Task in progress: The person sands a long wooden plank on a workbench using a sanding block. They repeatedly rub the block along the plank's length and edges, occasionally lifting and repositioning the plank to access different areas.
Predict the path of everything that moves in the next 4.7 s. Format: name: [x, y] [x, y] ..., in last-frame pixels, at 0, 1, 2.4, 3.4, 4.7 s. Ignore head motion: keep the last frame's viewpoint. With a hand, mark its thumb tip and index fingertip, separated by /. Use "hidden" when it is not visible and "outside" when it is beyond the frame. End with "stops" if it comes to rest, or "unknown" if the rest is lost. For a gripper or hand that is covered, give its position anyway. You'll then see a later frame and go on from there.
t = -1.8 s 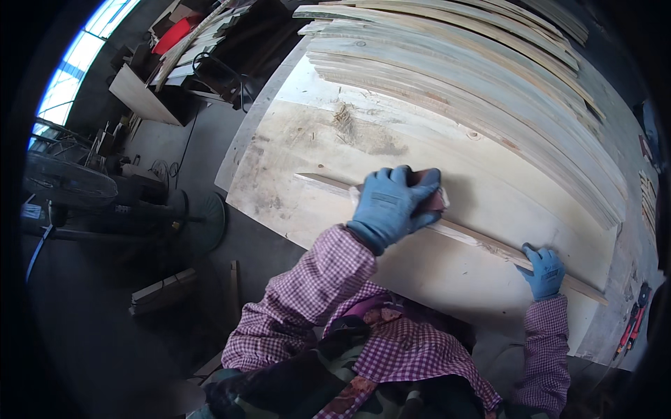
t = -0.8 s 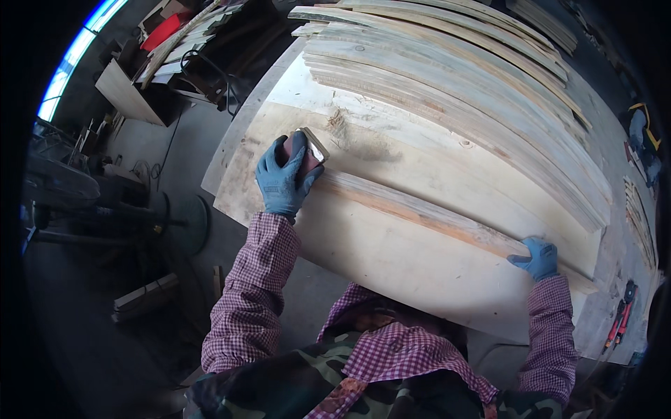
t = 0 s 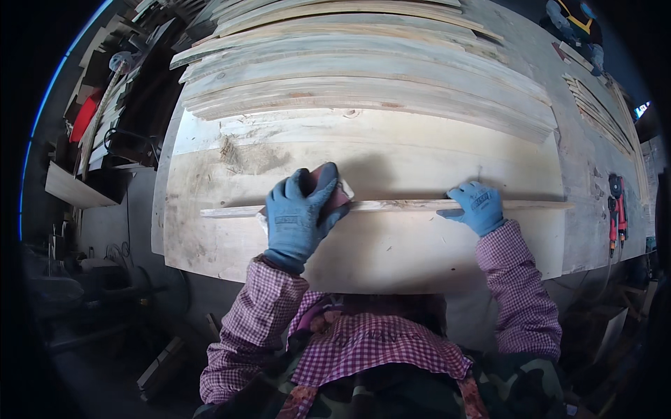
long wooden plank: [388, 205] [313, 205] [303, 205] [357, 200] [336, 196]
dark red sanding block: [327, 191] [380, 199] [408, 198] [287, 173] [390, 209]
left hand: [340, 208]/[332, 168] [388, 226]/[387, 184] [404, 211]/[398, 196] [302, 190]/[295, 156] [401, 231]/[401, 200]
right hand: [440, 214]/[454, 198] [416, 216]/[432, 198] [463, 215]/[466, 200] [461, 213]/[470, 198] [462, 212]/[471, 196]

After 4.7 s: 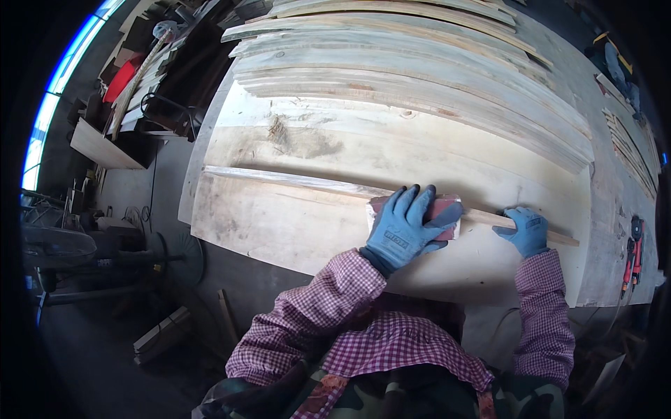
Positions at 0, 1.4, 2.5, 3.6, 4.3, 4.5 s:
long wooden plank: [375, 193] [447, 213] [397, 202] [394, 196] [402, 202] [396, 196]
dark red sanding block: [432, 214] [430, 194] [326, 168] [448, 247] [407, 248] [392, 245]
left hand: [438, 237]/[444, 207] [427, 202]/[415, 186] [340, 186]/[330, 151] [455, 277]/[471, 230] [393, 238]/[392, 192] [328, 200]/[325, 162]
right hand: [495, 228]/[506, 214] [496, 228]/[502, 216] [491, 228]/[501, 214] [497, 226]/[505, 205] [480, 239]/[488, 205] [398, 277]/[390, 238]

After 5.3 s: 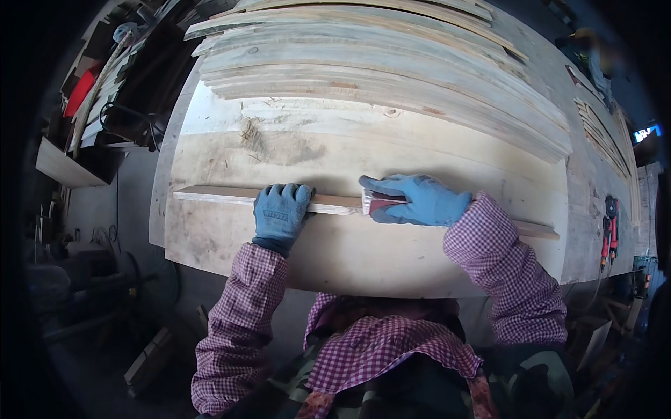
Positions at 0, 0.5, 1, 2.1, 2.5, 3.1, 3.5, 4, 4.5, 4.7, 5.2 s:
long wooden plank: [351, 205] [394, 202] [418, 202] [428, 206] [424, 200] [426, 198] [438, 194] [426, 186] [407, 170] [391, 142] [318, 154]
dark red sanding block: [384, 200] [532, 219] [349, 199] [550, 219] [351, 203] [537, 208] [552, 216] [560, 237] [426, 204] [345, 196] [464, 291]
left hand: [309, 210]/[308, 191] [317, 204]/[308, 187] [303, 198]/[294, 181] [299, 197]/[294, 183] [296, 193]/[288, 176] [285, 193]/[277, 177] [290, 197]/[281, 175] [306, 194]/[287, 175] [250, 228]/[224, 207] [219, 241]/[196, 221] [218, 258]/[194, 243]
right hand: [379, 220]/[368, 182] [513, 228]/[530, 195] [346, 212]/[332, 179] [537, 217]/[558, 203] [343, 214]/[352, 173] [523, 206]/[547, 194] [537, 211]/[559, 199] [558, 230]/[567, 231] [412, 215]/[448, 193] [331, 197]/[354, 162] [466, 292]/[450, 291]

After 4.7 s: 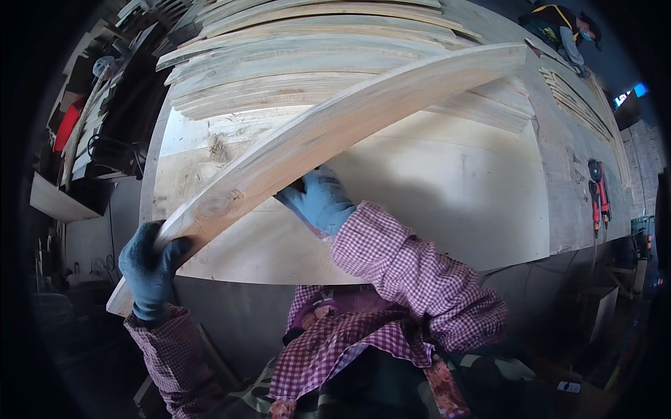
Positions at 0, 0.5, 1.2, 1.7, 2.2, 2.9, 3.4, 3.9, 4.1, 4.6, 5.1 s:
long wooden plank: [320, 136] [259, 159] [211, 152] [243, 164] [318, 159] [405, 212] [376, 218] [358, 224] [381, 217] [376, 222] [392, 217]
dark red sanding block: [296, 195] [437, 271] [307, 265] [333, 252] [356, 238] [522, 186] [427, 197] [386, 216] [301, 224] [481, 180] [463, 179]
left hand: [183, 243]/[165, 231] [187, 262]/[169, 252] [161, 255]/[145, 247] [184, 260]/[166, 255] [218, 246]/[212, 245] [304, 235]/[302, 202] [278, 210]/[282, 193] [296, 250]/[286, 198] [294, 247]/[282, 195] [294, 246]/[283, 197] [276, 248]/[269, 198]
right hand: [281, 197]/[301, 163] [439, 273]/[421, 273] [313, 279]/[279, 265] [340, 268]/[304, 257] [358, 255]/[337, 231] [514, 188]/[531, 184] [422, 208]/[436, 172] [385, 231]/[377, 194] [308, 244]/[293, 208] [468, 189]/[492, 166] [447, 191]/[472, 162]

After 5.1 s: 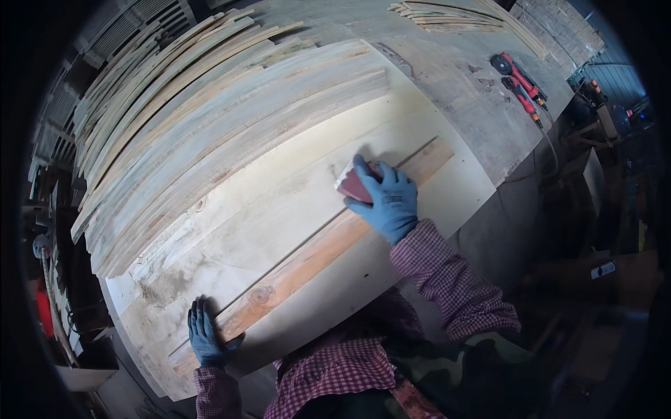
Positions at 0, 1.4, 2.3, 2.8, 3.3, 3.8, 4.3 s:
long wooden plank: [320, 251] [336, 228] [320, 248] [323, 246] [309, 262] [312, 260] [325, 247]
dark red sanding block: [359, 183] [289, 263] [393, 154] [255, 277] [327, 204] [419, 150] [260, 289]
right hand: [349, 205]/[356, 161] [295, 272]/[278, 235] [378, 173]/[388, 138] [268, 290]/[248, 260] [330, 222]/[326, 185] [406, 169]/[415, 135] [278, 297]/[254, 269]

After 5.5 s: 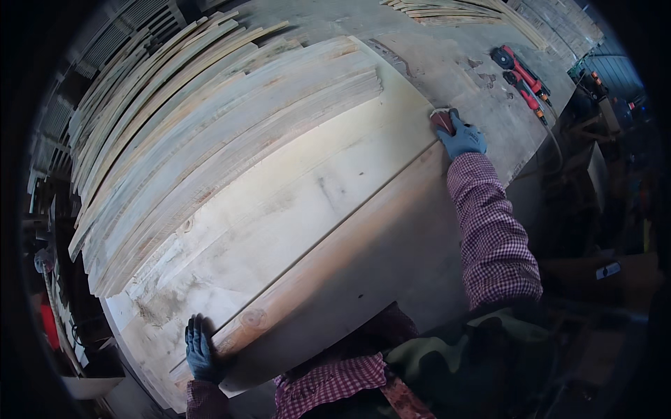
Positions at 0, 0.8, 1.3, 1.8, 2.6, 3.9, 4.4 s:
long wooden plank: [330, 253] [327, 254] [303, 273] [334, 253] [323, 255] [301, 269] [279, 291]
dark red sanding block: [442, 122] [417, 122] [295, 234] [440, 120] [435, 139] [355, 195] [305, 253]
left hand: [232, 349]/[203, 319] [225, 348]/[200, 324] [231, 346]/[203, 319] [233, 351]/[205, 321] [230, 346]/[203, 318] [236, 347]/[206, 321] [244, 343]/[212, 317]
right hand: [432, 131]/[448, 109] [405, 137]/[420, 109] [298, 249]/[286, 210] [427, 133]/[444, 110] [423, 155]/[438, 125] [357, 215]/[360, 179] [313, 268]/[308, 231]

